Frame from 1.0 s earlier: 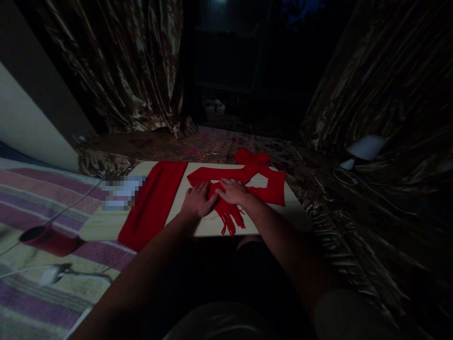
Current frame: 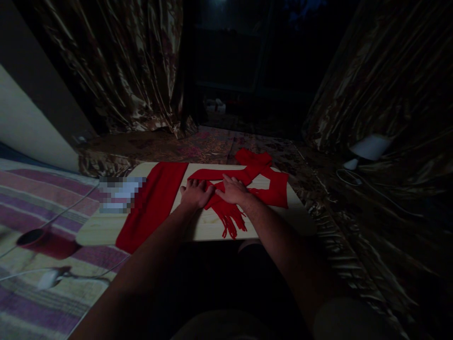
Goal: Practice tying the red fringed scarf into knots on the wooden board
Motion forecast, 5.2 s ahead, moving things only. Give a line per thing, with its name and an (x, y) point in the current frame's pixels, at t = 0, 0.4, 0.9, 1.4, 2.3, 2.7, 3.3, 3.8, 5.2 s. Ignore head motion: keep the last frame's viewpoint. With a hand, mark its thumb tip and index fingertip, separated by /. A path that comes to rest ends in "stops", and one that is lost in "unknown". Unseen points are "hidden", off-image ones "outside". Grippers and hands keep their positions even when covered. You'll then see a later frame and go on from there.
left hand: (213, 186)/(207, 183) (210, 187)/(205, 184) (213, 189)/(212, 184) (213, 190)/(210, 184) (213, 191)/(210, 183) (211, 190)/(208, 186) (209, 190)/(207, 187) (214, 210)/(211, 194) (214, 211)/(211, 195)
right hand: (215, 190)/(221, 180) (215, 191)/(221, 183) (215, 190)/(226, 180) (225, 189)/(230, 180) (218, 196)/(220, 183) (233, 187)/(232, 183) (266, 199)/(266, 194) (272, 198)/(272, 192) (274, 199)/(275, 195)

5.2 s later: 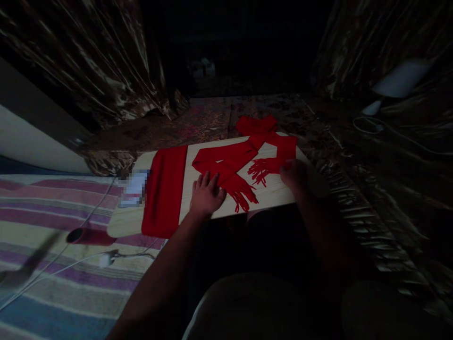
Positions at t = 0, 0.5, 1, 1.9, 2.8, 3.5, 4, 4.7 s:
right hand: (283, 166)/(284, 162) (282, 167)/(284, 161) (296, 163)/(295, 156) (275, 172)/(274, 174) (273, 167)/(271, 169) (271, 169)/(278, 163) (276, 170)/(279, 165) (296, 166)/(290, 165)

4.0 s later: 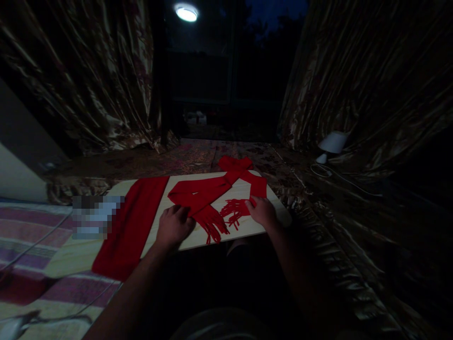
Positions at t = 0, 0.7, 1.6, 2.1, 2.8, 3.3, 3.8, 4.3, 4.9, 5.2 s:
left hand: (190, 217)/(189, 208) (191, 217)/(190, 205) (192, 217)/(191, 207) (192, 215)/(192, 207) (194, 217)/(194, 208) (190, 206)/(190, 200) (188, 200)/(193, 196) (179, 206)/(187, 203) (183, 207)/(185, 205) (181, 204)/(183, 203)
right hand: (247, 202)/(249, 198) (263, 199)/(259, 198) (249, 199)/(248, 198) (225, 191)/(225, 179) (227, 179)/(221, 175) (206, 193)/(201, 191) (197, 195)/(194, 197) (196, 210)/(188, 210) (195, 213)/(186, 211) (195, 213)/(193, 215)

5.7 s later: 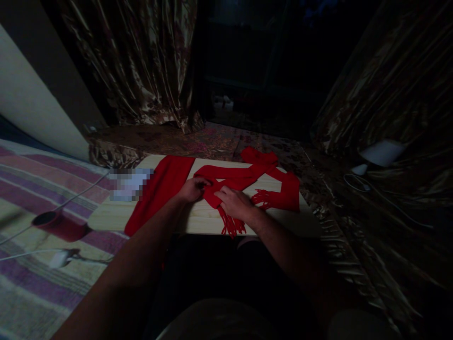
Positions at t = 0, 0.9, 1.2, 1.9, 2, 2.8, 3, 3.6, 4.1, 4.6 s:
left hand: (204, 190)/(209, 187) (213, 191)/(215, 185) (212, 191)/(214, 185) (223, 192)/(223, 188) (228, 198)/(226, 189) (226, 201)/(225, 188) (226, 200)/(225, 188) (226, 199)/(225, 187) (227, 203)/(233, 184) (224, 199)/(227, 185)
right hand: (222, 200)/(214, 194) (234, 188)/(232, 184) (264, 188)/(261, 187) (262, 190)/(261, 191) (262, 190)/(261, 191) (262, 191)/(260, 192) (256, 190)/(254, 189) (243, 183)/(243, 176) (234, 176)/(232, 162) (237, 182)/(232, 179)

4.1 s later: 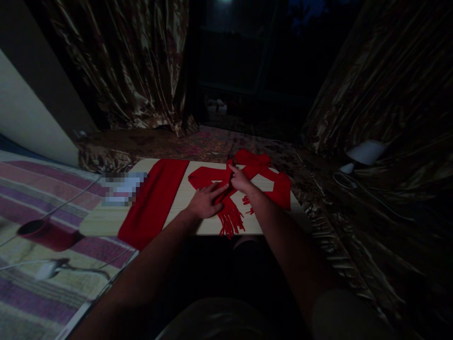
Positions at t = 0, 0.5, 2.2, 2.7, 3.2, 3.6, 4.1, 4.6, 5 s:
left hand: (222, 204)/(227, 185) (218, 200)/(221, 186) (205, 193)/(211, 183) (209, 193)/(213, 188) (198, 183)/(202, 182) (194, 182)/(199, 188) (199, 189)/(198, 186) (197, 190)/(197, 183) (205, 189)/(205, 185)
right hand: (227, 177)/(225, 164) (231, 183)/(226, 180) (231, 177)/(227, 176) (245, 174)/(237, 175) (258, 173)/(253, 170) unknown

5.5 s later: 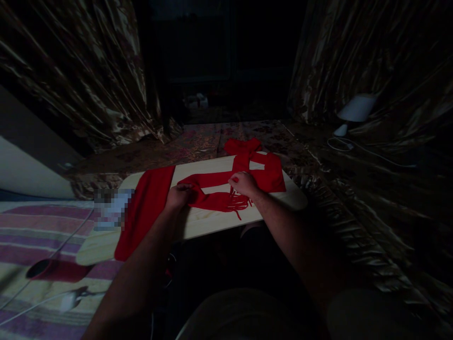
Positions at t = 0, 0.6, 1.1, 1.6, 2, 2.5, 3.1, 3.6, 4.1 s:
red fringed scarf: (234, 177) (232, 177) (232, 177) (231, 178) (230, 177) (230, 177) (227, 176) (224, 166) (227, 171)
left hand: (193, 190)/(193, 187) (193, 193)/(193, 185) (194, 189)/(192, 181) (195, 191)/(193, 181) (195, 192)/(193, 180) (194, 192)/(193, 181) (193, 192)/(191, 178) (194, 191)/(187, 174) (194, 189)/(189, 179)
right hand: (230, 180)/(231, 181) (237, 208)/(225, 182) (221, 215)/(214, 212) (216, 200)/(212, 200) (211, 200)/(211, 203) (222, 200)/(222, 202) (227, 191)/(222, 187) (230, 179)/(223, 171) (235, 181)/(233, 180)

